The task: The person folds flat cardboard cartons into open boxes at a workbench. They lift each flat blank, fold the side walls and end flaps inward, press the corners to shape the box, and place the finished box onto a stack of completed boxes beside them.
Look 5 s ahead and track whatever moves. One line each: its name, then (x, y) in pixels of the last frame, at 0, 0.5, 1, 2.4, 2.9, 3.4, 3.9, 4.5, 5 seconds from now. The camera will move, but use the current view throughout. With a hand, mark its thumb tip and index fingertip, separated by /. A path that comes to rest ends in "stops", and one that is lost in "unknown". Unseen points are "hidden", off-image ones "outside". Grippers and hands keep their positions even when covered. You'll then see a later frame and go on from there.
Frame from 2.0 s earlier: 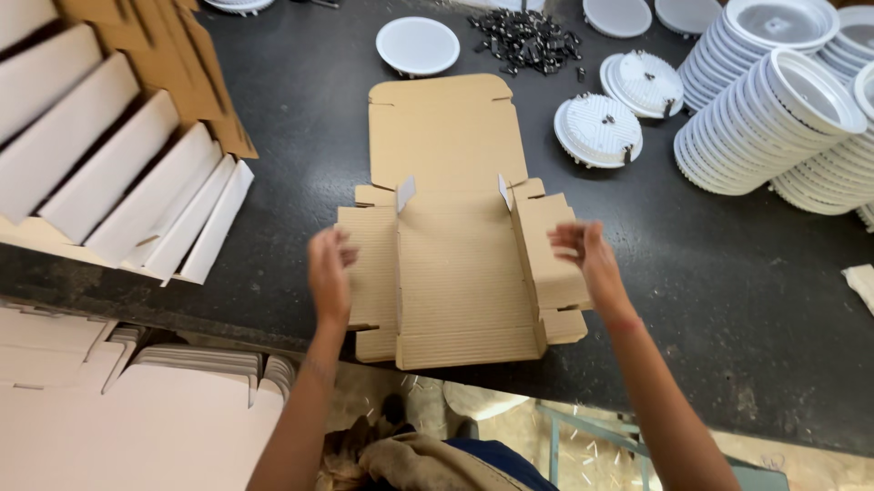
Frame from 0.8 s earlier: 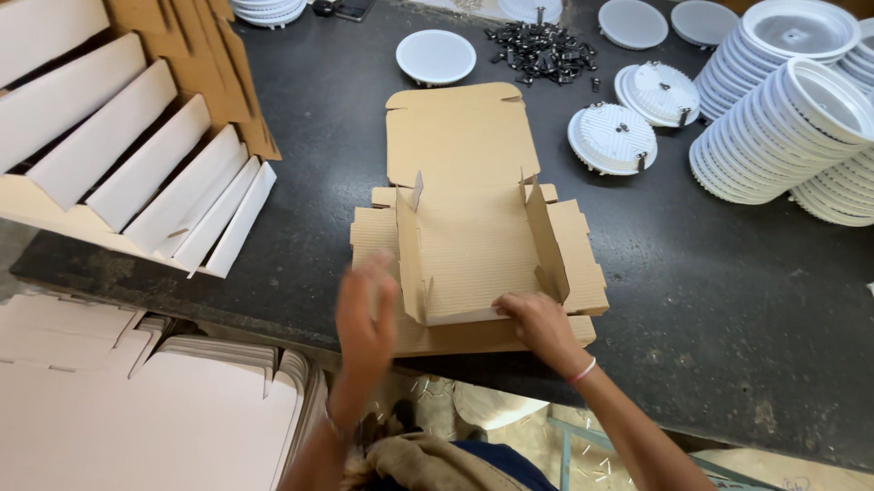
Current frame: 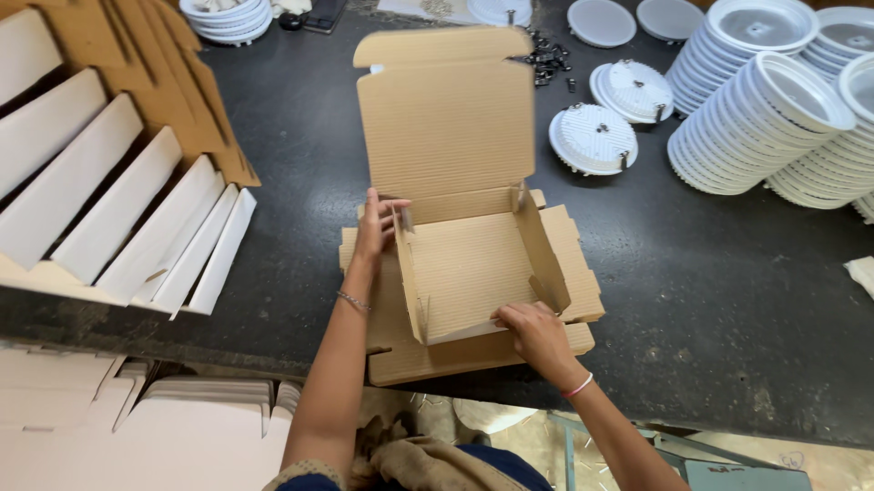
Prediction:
cardboard carton with white outside: (467, 245) (479, 244) (482, 245) (493, 227) (476, 233) (494, 233) (491, 234) (481, 226) (477, 222)
left hand: (369, 184)/(411, 200) (413, 212)/(400, 199) (435, 229)/(400, 215) (498, 296)/(481, 284) (459, 319)/(461, 283) (424, 264)/(423, 250) (489, 323)/(474, 321) (460, 293)/(446, 257) (484, 294)/(462, 292)
right hand: (509, 325)/(498, 320) (481, 337)/(445, 318) (476, 345)/(482, 337) (509, 300)/(521, 295) (596, 259)/(562, 231) (549, 313)/(533, 279) (557, 294)/(527, 291) (523, 264)/(493, 236) (488, 294)/(496, 275)

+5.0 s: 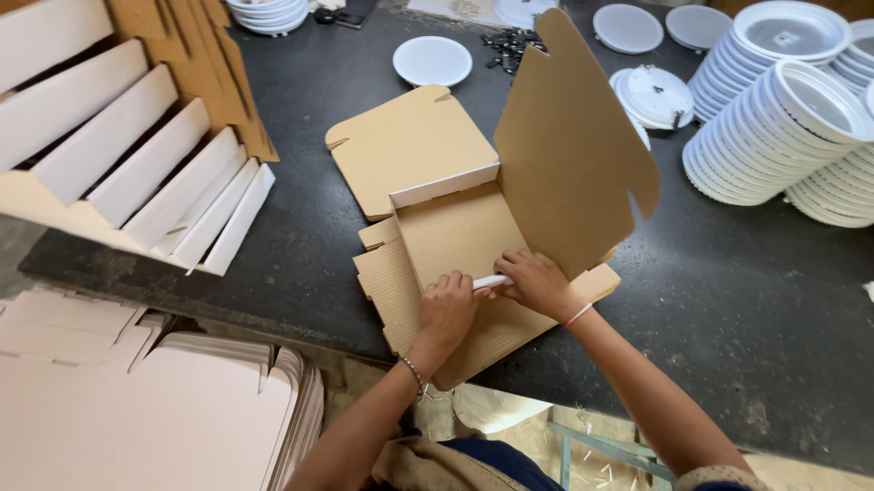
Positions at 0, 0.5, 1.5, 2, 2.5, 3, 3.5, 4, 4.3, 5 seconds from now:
stack of flat cardboard blanks: (464, 266) (464, 266) (464, 266) (464, 266) (464, 266) (473, 251) (473, 255) (487, 259) (490, 267) (490, 267)
right hand: (493, 293)/(503, 275) (491, 283)/(507, 266) (463, 336)/(457, 324) (523, 271)/(513, 257) (552, 366)/(563, 365) (474, 316)/(492, 315) (590, 243)/(603, 248) (595, 308)/(623, 291) (613, 292)/(622, 280) (555, 322)/(565, 305)

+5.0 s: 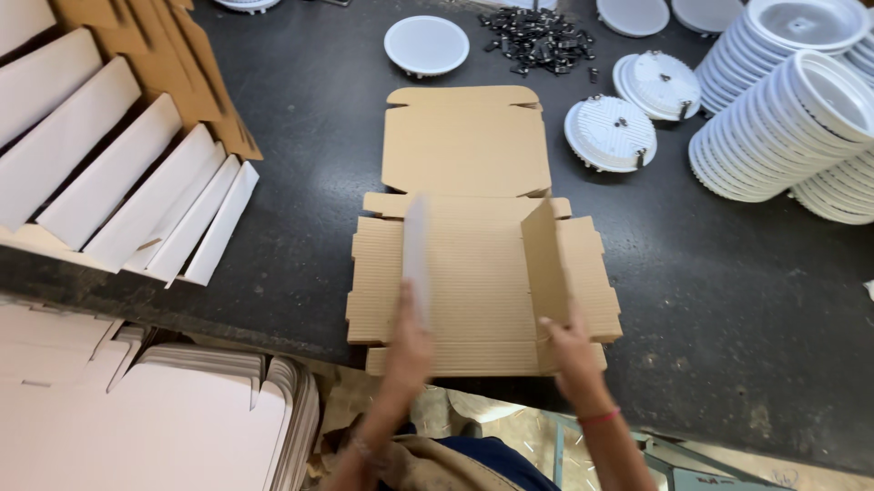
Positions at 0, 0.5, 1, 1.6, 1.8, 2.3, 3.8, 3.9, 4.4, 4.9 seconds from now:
left hand: (423, 328)/(406, 287) (481, 347)/(450, 294) (414, 197)/(410, 210) (438, 240)/(432, 215) (443, 244)/(436, 222) (416, 189)/(420, 202) (431, 343)/(421, 307) (431, 340)/(417, 301) (399, 162)/(420, 173) (405, 183)/(425, 203)
right hand: (545, 317)/(555, 298) (459, 333)/(490, 296) (534, 206)/(535, 223) (511, 240)/(525, 214) (503, 241)/(513, 224) (526, 192)/(515, 213) (493, 360)/(476, 340) (506, 346)/(486, 333) (501, 329)/(491, 323) (507, 331)/(492, 325)

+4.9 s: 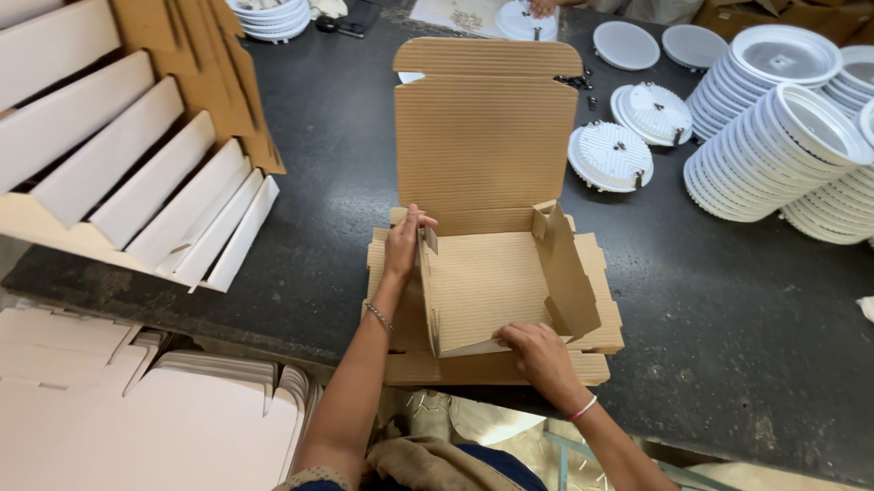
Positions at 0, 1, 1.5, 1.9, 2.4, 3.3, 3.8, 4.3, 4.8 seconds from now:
cardboard carton with white outside: (489, 262) (502, 263) (496, 259) (518, 252) stops
left hand: (416, 201)/(434, 221) (440, 244)/(419, 223) (435, 253)/(409, 228) (499, 340)/(493, 329) (521, 317)/(504, 307) (424, 282)/(432, 281) (494, 332)/(486, 325) (488, 321)/(475, 319) (495, 321)/(483, 322)
right hand: (513, 345)/(498, 339) (475, 365)/(486, 359) (447, 356)/(467, 324) (562, 336)/(545, 315) (535, 323)/(544, 321) (562, 321)/(554, 305) (564, 322)/(551, 318) (555, 311)/(546, 302) (553, 312)/(542, 305)

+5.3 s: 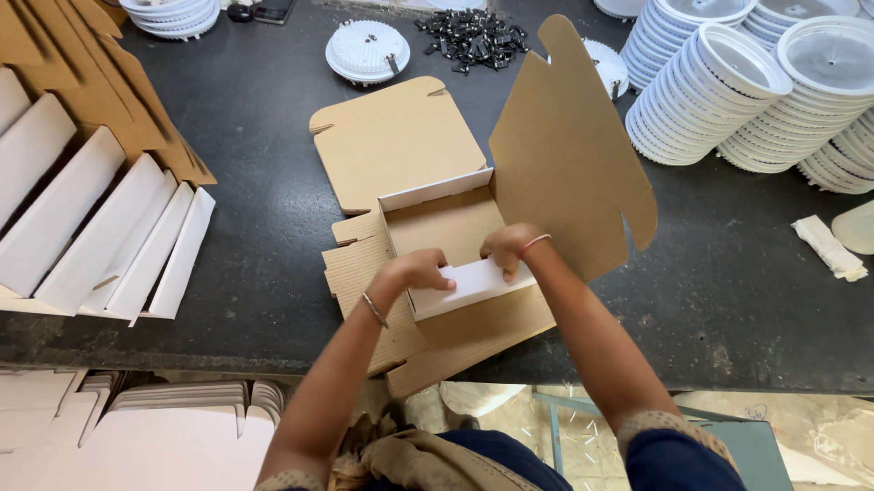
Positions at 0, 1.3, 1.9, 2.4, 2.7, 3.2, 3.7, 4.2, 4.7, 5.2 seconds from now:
cardboard carton with white outside: (478, 229) (396, 213) (248, 242) (259, 244) (260, 251) (242, 259) (256, 261) stops
cardboard carton with white outside: hidden (498, 272) (498, 272) (441, 258) (474, 266) (506, 256) (509, 287) (465, 275) (480, 273) (490, 277)
stack of flat cardboard blanks: (440, 266) (440, 266) (440, 266) (439, 264) (474, 275) (514, 269) (522, 299) (471, 286) (489, 286) (499, 295)
left hand: (457, 288)/(447, 267) (395, 307)/(393, 298) (308, 300)/(303, 287) (320, 313)/(310, 302) (327, 311)/(322, 303) (287, 303)/(276, 282) (411, 393)/(383, 383) (369, 373)/(355, 361) (384, 381)/(355, 369) (403, 375)/(372, 359)
right hand: (512, 283)/(486, 260) (452, 338)/(447, 326) (507, 291)/(506, 281) (563, 255)/(564, 257) (593, 275)/(586, 271) (607, 263)/(600, 251) (625, 284)/(635, 268) (592, 310)/(603, 288) (571, 374)/(573, 383) (611, 295)/(626, 271)

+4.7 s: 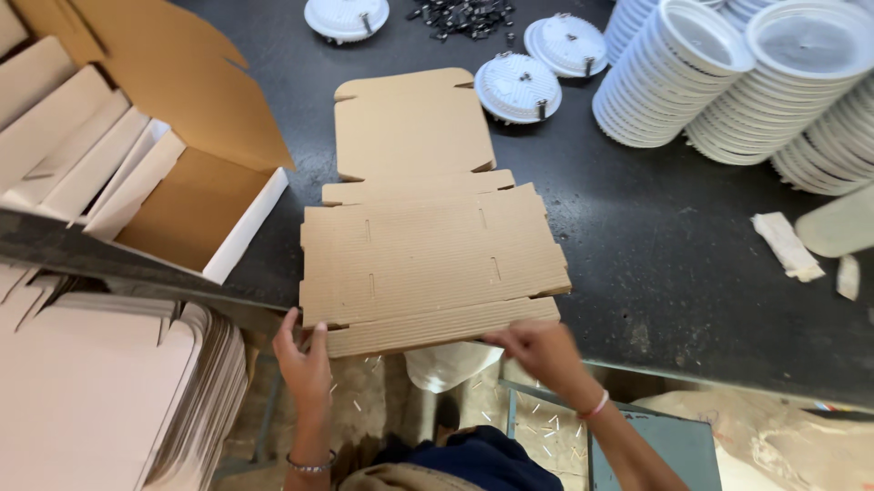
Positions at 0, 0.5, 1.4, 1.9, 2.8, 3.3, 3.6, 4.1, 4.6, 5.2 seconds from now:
left hand: (320, 323)/(295, 309) (338, 319)/(312, 301) (321, 291)/(296, 275) (322, 301)/(301, 283) (348, 313)/(354, 304) (370, 321)/(352, 292) (446, 332)/(425, 286) (379, 207)/(359, 206) (391, 218)/(370, 194) (407, 206)/(404, 205)
right hand: (497, 337)/(501, 348) (557, 269)/(580, 250) (559, 257)/(564, 241) (574, 251)/(564, 240) (559, 251)/(547, 242) (527, 278)/(526, 266) (441, 309)/(467, 269) (497, 194)/(490, 200) (473, 200)/(485, 187) (442, 210)/(448, 200)

